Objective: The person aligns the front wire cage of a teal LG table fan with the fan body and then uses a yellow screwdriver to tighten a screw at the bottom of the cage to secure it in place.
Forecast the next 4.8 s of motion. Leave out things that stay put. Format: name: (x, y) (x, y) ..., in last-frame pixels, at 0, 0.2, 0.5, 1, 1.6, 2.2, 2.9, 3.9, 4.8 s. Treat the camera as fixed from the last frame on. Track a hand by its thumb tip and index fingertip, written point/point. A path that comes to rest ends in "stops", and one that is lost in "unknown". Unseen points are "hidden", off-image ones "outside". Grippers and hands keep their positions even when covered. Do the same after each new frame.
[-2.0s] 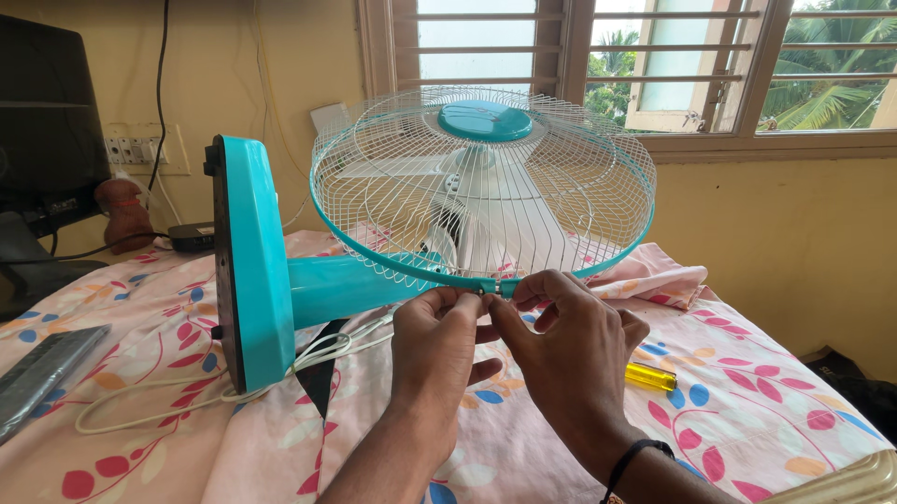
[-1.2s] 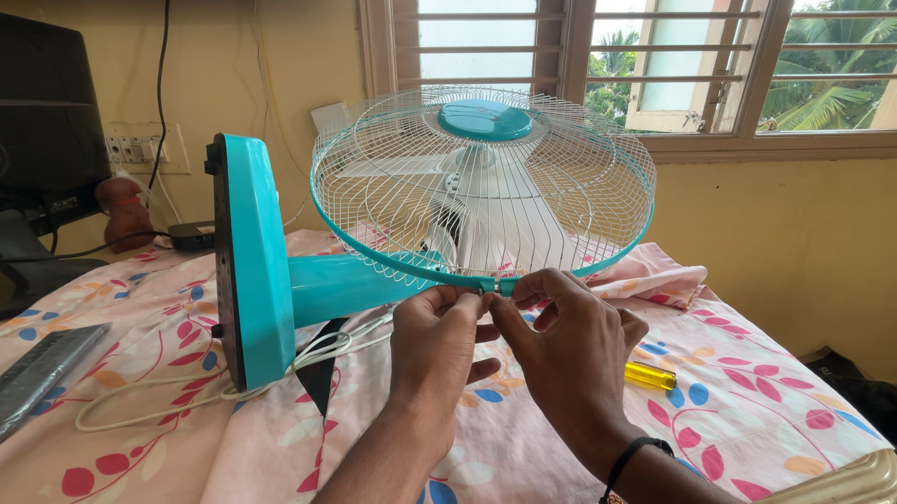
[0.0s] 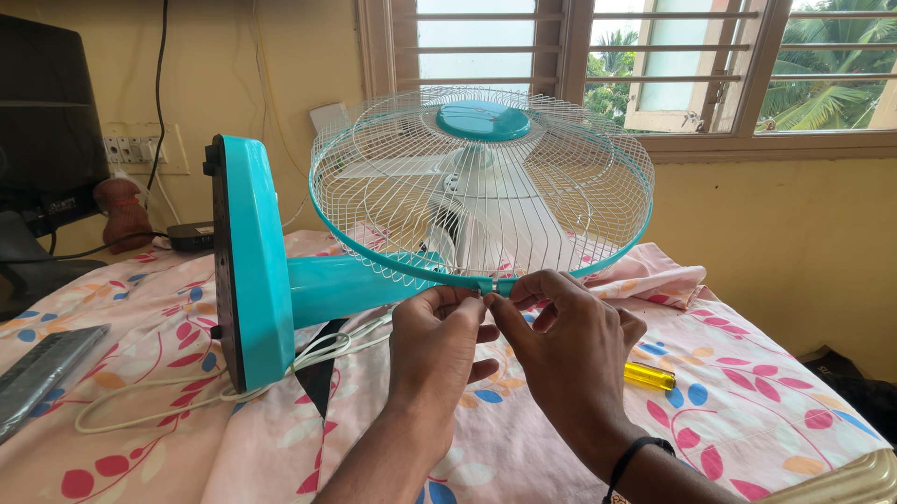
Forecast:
left hand: (481, 288)/(493, 302) (473, 278)/(488, 303) (473, 284)/(491, 302) (472, 284)/(489, 303) (484, 274)/(486, 295) (480, 282)/(488, 294) (483, 276)/(489, 295) (474, 269)/(492, 289) (473, 261)/(494, 293)
right hand: (492, 300)/(514, 306) (492, 302)/(514, 302) (492, 300)/(512, 301) (491, 301)/(513, 304) (487, 307)/(516, 303) (490, 299)/(515, 296) (487, 298)/(518, 294) (504, 279)/(514, 287) (508, 284)/(513, 292)

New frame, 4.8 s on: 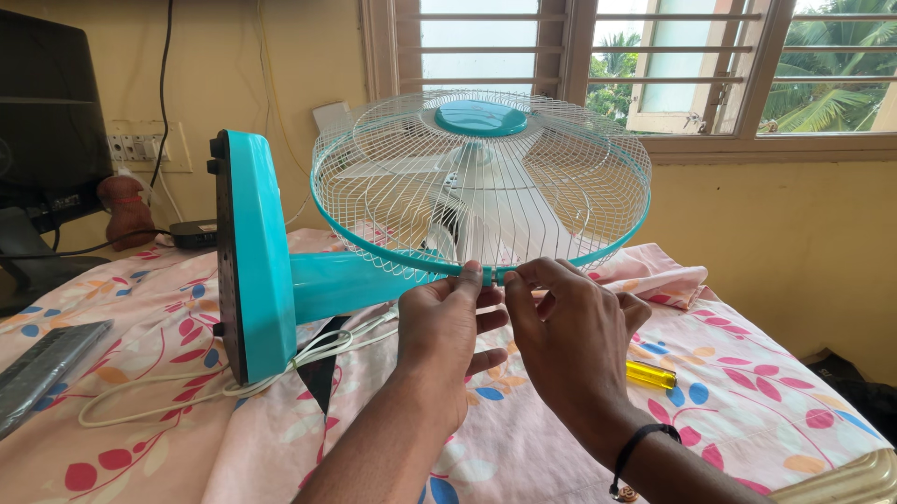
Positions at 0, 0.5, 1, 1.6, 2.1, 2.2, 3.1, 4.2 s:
yellow screwdriver: (638, 371) (638, 371) (638, 371) (638, 371) (638, 371) (638, 371) (504, 349) (456, 282)
left hand: (476, 258)/(497, 290) (462, 273)/(462, 291) (444, 268)/(457, 285) (451, 269)/(463, 274) (427, 268)/(439, 275) (415, 270)/(429, 277) (357, 261)/(368, 264) (353, 240)/(364, 245)
right hand: (511, 282)/(516, 289) (495, 298)/(497, 300) (487, 299)/(481, 291) (494, 287)/(489, 279) (569, 315)/(569, 304) (586, 328)/(595, 316) (494, 355)/(505, 350) (456, 303)/(445, 286)

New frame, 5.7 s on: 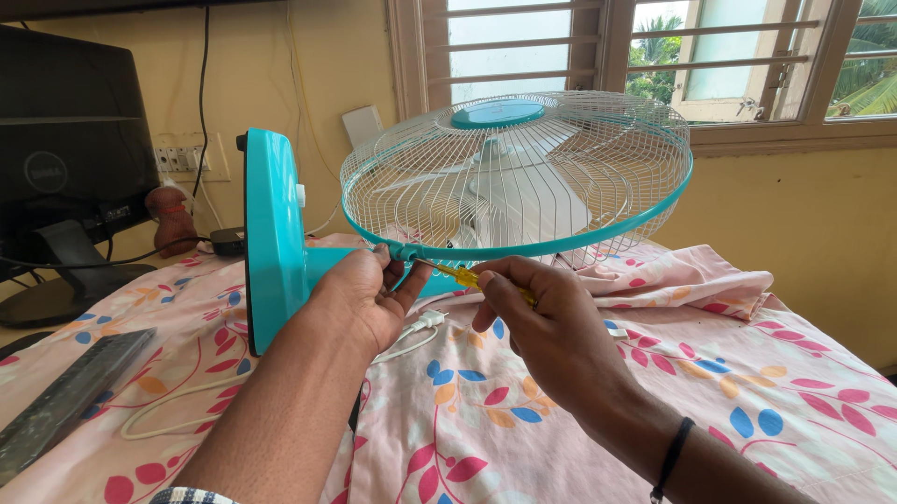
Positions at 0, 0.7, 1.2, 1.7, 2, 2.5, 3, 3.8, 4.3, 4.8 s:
yellow screwdriver: (474, 280) (479, 278) (476, 276) (473, 296) (487, 281) (461, 277) (475, 297) (471, 288) (510, 303) (494, 283)
left hand: (383, 247)/(397, 251) (389, 247)/(403, 254) (396, 249)/(407, 259) (396, 247)/(407, 256) (400, 251)/(410, 259) (401, 251)/(413, 262) (401, 255)/(410, 266) (398, 258)/(411, 268) (406, 264)/(416, 264) (391, 250)/(405, 258)
right hand: (487, 276)/(470, 284) (464, 289)/(481, 262) (477, 280)/(487, 281) (453, 308)/(484, 295) (484, 290)/(496, 282) (475, 278)/(495, 297) (472, 307)/(500, 320) (480, 269)/(502, 307) (508, 318)/(510, 315) (495, 295)/(504, 280)

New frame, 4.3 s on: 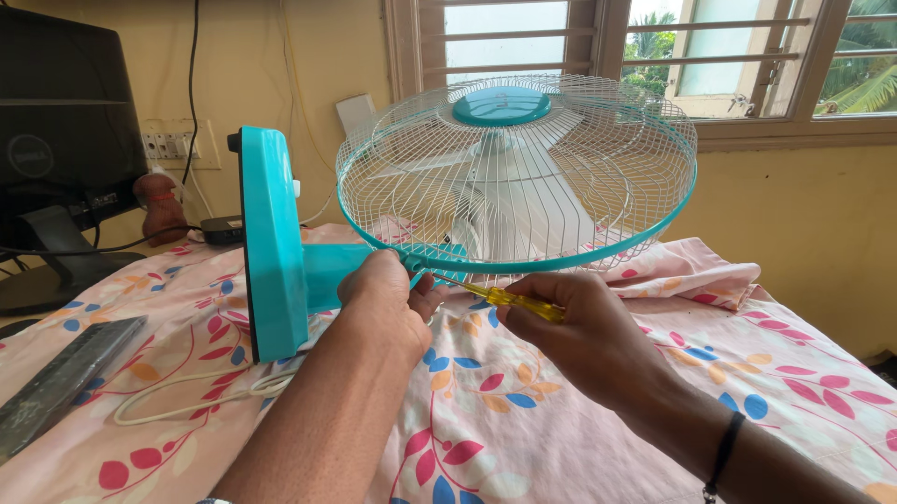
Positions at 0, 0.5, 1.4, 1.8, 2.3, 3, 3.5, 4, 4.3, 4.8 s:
yellow screwdriver: (505, 298) (489, 279) (479, 268) (479, 275) (478, 273) (474, 263) (458, 246) (462, 252) (470, 253) (459, 249)
left hand: (400, 259)/(411, 258) (385, 245)/(400, 252) (389, 236)/(400, 249) (389, 234)/(398, 242) (387, 238)/(394, 238) (385, 232)/(394, 235) stops
right hand: (502, 313)/(504, 311) (490, 290)/(499, 276) (481, 273)/(476, 253) (482, 290)/(476, 250) (482, 284)/(476, 256) (477, 276)/(472, 251) (473, 257)/(464, 243) (463, 236)/(487, 261) (463, 265)/(488, 253) (461, 251)/(479, 259)

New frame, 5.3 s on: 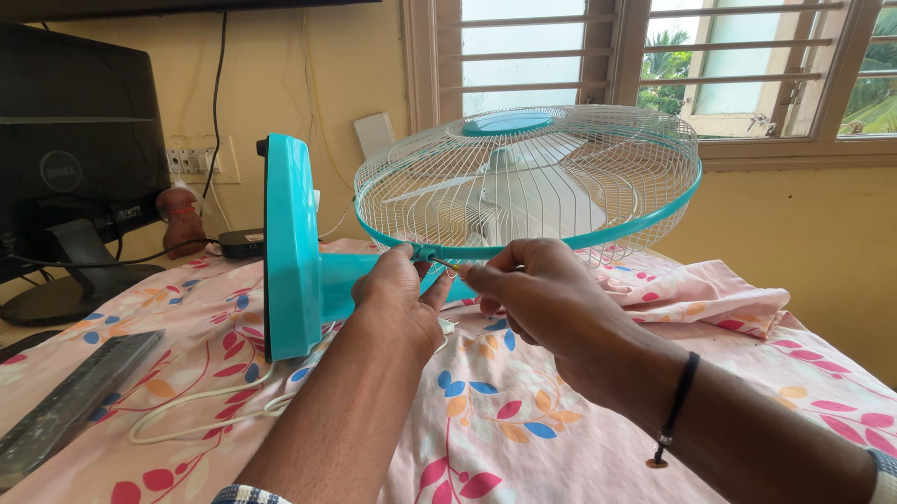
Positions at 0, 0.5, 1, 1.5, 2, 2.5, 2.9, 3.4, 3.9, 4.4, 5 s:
yellow screwdriver: (461, 270) (486, 272) (481, 280) (493, 279) (480, 282) (489, 289) (495, 276) (483, 273) (480, 277) (479, 282) (482, 274)
right hand: (471, 269)/(481, 287) (488, 281)/(495, 252) (489, 260)/(493, 304) (493, 290)/(499, 279) (492, 277)/(495, 289) (487, 310)/(504, 300) (504, 284)/(505, 269) (501, 280)/(493, 268) (495, 286)/(498, 278) (488, 274)/(501, 287) (488, 283)/(495, 274)

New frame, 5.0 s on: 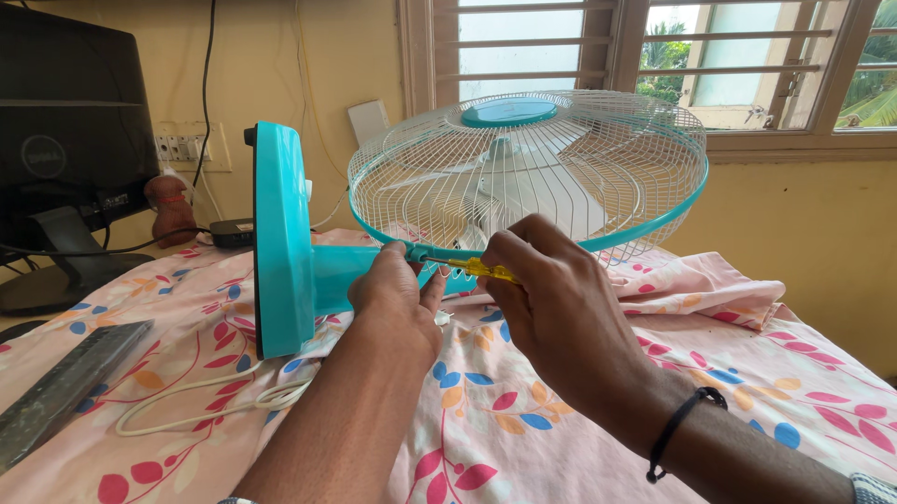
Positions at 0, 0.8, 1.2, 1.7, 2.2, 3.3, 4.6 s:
yellow screwdriver: (479, 267) (473, 272) (486, 266) (478, 267) (487, 279) (487, 278) (491, 285)
right hand: (485, 277)/(493, 268) (484, 261)/(505, 283) (498, 278)/(509, 268) (486, 270)/(503, 280) (478, 291)/(510, 272) (477, 283)/(512, 287) (487, 299)/(514, 274)

